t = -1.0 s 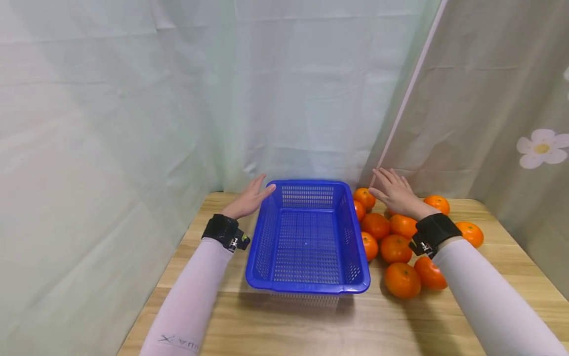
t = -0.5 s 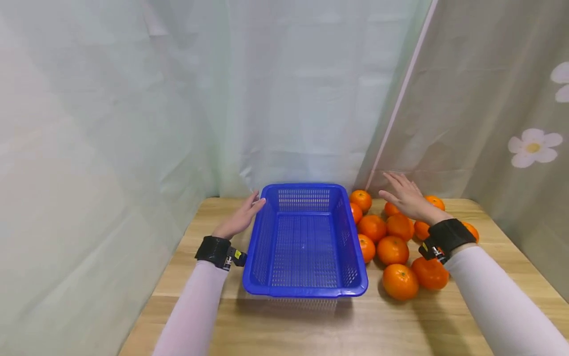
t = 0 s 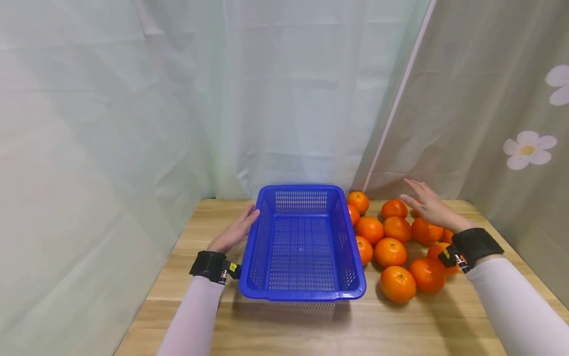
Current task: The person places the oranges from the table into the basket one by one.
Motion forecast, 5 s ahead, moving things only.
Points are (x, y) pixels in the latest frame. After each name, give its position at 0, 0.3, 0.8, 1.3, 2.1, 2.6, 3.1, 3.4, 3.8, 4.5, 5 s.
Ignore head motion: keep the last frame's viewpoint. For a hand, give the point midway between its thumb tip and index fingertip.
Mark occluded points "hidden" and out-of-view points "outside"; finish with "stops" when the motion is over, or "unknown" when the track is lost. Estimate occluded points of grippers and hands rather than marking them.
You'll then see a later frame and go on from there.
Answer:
orange: (453, 234) (453, 234) (453, 234) (453, 234) (453, 236) (452, 235) (455, 236) (458, 228) (450, 211) (381, 187) (342, 184)
right hand: (396, 189) (415, 195) (434, 207) (439, 218) (438, 227) (439, 229) (441, 229) (444, 218) (436, 201) (367, 179) (327, 175)

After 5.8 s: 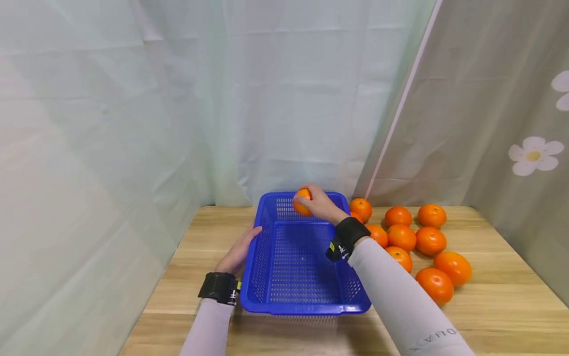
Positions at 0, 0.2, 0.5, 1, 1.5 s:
orange: (304, 202) (297, 206) (289, 210) (286, 219) (284, 221)
right hand: (287, 195) (281, 198) (274, 203) (269, 214) (266, 218)

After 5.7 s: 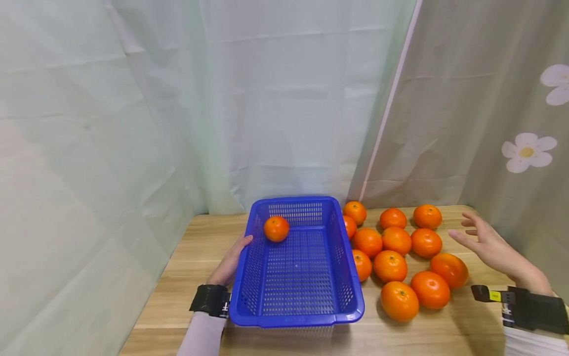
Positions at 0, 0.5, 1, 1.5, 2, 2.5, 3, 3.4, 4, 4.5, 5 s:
orange: (449, 271) (449, 271) (449, 270) (450, 270) (453, 270) (462, 264) (461, 256) (455, 255) (446, 253) (438, 249) (423, 245)
right hand: (449, 224) (440, 247) (433, 256) (432, 260) (434, 261) (443, 253) (437, 246) (431, 244) (422, 244) (415, 241) (399, 238)

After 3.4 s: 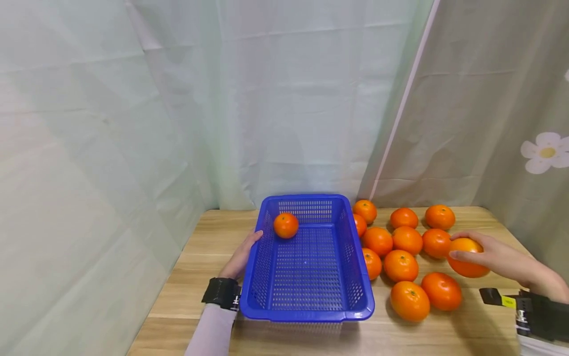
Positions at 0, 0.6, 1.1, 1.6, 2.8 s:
orange: (469, 257) (459, 254) (451, 251) (435, 245) (346, 214)
right hand: (443, 245) (433, 244) (426, 242) (410, 238) (324, 211)

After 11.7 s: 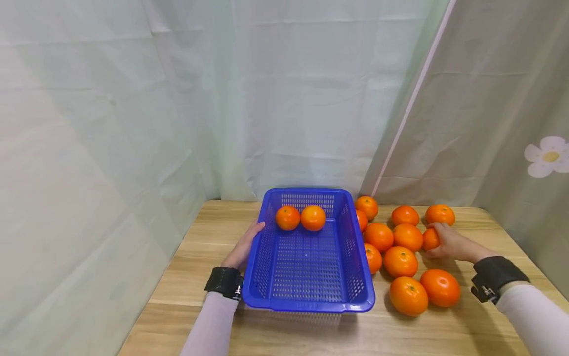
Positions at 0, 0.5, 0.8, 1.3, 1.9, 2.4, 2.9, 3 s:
orange: (436, 240) (436, 241) (437, 241) (442, 229) (434, 205) (407, 187) (367, 182) (361, 181)
right hand: (418, 243) (421, 242) (421, 242) (425, 228) (419, 203) (391, 185) (352, 178) (346, 177)

